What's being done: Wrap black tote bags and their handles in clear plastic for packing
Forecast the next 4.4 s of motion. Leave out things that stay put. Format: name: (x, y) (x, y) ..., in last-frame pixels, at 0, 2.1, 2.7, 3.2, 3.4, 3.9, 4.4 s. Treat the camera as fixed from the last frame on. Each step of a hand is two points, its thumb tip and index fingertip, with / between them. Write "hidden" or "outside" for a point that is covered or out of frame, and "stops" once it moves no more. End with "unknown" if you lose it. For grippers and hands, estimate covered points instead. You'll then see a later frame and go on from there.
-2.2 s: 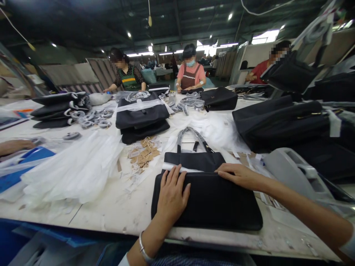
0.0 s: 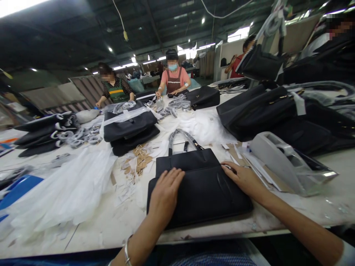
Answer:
black tote bag with gold clasp: (197, 188) (187, 181) (191, 183) stops
long clear plastic strip: hidden hidden (140, 202) (135, 200) (132, 197) (140, 191) (134, 204)
left hand: (177, 184)/(184, 173) (179, 196)/(194, 190) (144, 197)/(135, 190) (127, 195)/(124, 188) (106, 202)/(92, 203) (148, 199)/(128, 193) (144, 200)/(136, 189)
right hand: (223, 166)/(221, 164) (181, 188)/(174, 177) (183, 194)/(176, 178) stops

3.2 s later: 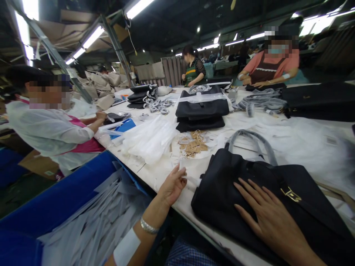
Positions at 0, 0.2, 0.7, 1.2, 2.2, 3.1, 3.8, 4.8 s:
long clear plastic strip: (187, 176) (186, 172) (194, 172) (186, 178) (159, 173) (238, 195) stops
left hand: (184, 168)/(181, 160) (171, 163)/(159, 157) (202, 184)/(182, 166) (198, 183)/(189, 167) (161, 168)/(159, 169) (264, 208)/(280, 204) (278, 230)/(297, 219) (279, 230)/(297, 218)
right hand: (237, 208)/(234, 184) (237, 208)/(234, 185) (238, 206)/(235, 184) (237, 207)/(235, 185) (237, 208)/(235, 186) (275, 234)/(261, 214) outside outside

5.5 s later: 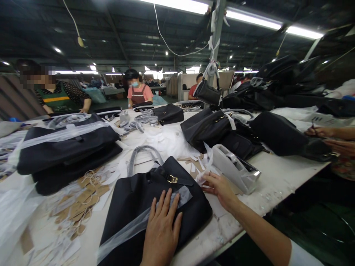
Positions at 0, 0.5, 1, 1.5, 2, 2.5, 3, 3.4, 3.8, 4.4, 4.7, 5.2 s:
long clear plastic strip: (145, 219) (145, 220) (146, 219) (146, 221) (146, 219) (145, 219) (154, 209) (160, 208) (160, 210) (160, 212) (157, 217) (161, 214)
left hand: (177, 213)/(180, 195) (178, 213)/(179, 195) (177, 211)/(176, 192) (175, 205)/(173, 190) (170, 208)/(176, 192) (169, 204)/(174, 192) (129, 224)/(126, 202) (127, 212)/(125, 191) (174, 201)/(181, 189) (181, 218)/(183, 194) (185, 217)/(184, 194) (155, 237)/(161, 215)
right hand: (203, 176)/(201, 177) (207, 167)/(205, 167) (206, 164)/(205, 161) (192, 185)/(188, 181) (179, 193)/(181, 201) (179, 175)/(175, 173) (165, 213)/(151, 209) (152, 248)/(136, 239) outside/(135, 245) outside (194, 206)/(183, 196) (197, 204)/(186, 197)

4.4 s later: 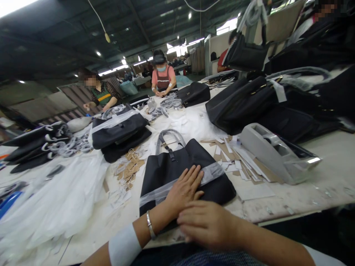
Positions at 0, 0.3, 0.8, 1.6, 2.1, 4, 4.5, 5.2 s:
long clear plastic strip: (182, 185) (177, 188) (181, 187) (182, 181) (184, 183) (172, 187) stops
left hand: (201, 192)/(203, 173) (205, 192)/(205, 173) (178, 202)/(182, 187) (163, 193)/(170, 186) (168, 194)/(173, 190) (198, 199)/(200, 181) stops
right hand: (187, 238)/(180, 232) (215, 185)/(204, 175) (218, 184)/(206, 176) (219, 183)/(207, 174) (220, 183)/(209, 174) (340, 137)/(332, 151) (331, 178)/(330, 184) (294, 185)/(286, 184)

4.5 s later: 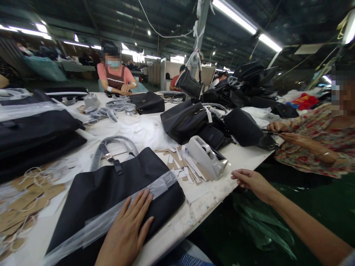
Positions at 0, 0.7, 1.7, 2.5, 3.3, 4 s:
long clear plastic strip: (116, 214) (116, 214) (116, 214) (116, 214) (128, 207) (133, 203)
left hand: (151, 219)/(155, 196) (152, 218)/(154, 195) (152, 219)/(153, 196) (150, 219)/(152, 200) (151, 220)/(150, 193) (106, 250)/(103, 221)
right hand: (233, 172)/(232, 176) (220, 181)/(216, 181) (158, 186)/(169, 177) (171, 195)/(164, 178) (160, 208)/(150, 191) (162, 205)/(150, 191)

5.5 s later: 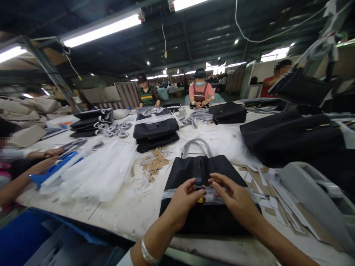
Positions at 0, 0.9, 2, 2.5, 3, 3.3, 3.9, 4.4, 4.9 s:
small translucent plastic sleeve: hidden hidden hidden hidden (170, 149) (174, 219) (180, 242) (183, 241) (182, 233)
left hand: (207, 191)/(205, 180) (175, 150)/(173, 148) (159, 150)/(162, 151) (175, 151)/(172, 149) (172, 138)/(169, 136) (187, 196)/(182, 190) (194, 219)/(189, 219) (196, 221)/(192, 217) (195, 216)/(191, 212)
right hand: (215, 184)/(210, 178) (206, 193)/(205, 195) (211, 196)/(205, 193) (210, 197)/(204, 196) (211, 197)/(203, 194) (214, 194)/(208, 190) (214, 196)/(208, 191) (211, 197)/(204, 193) (209, 199)/(203, 195)

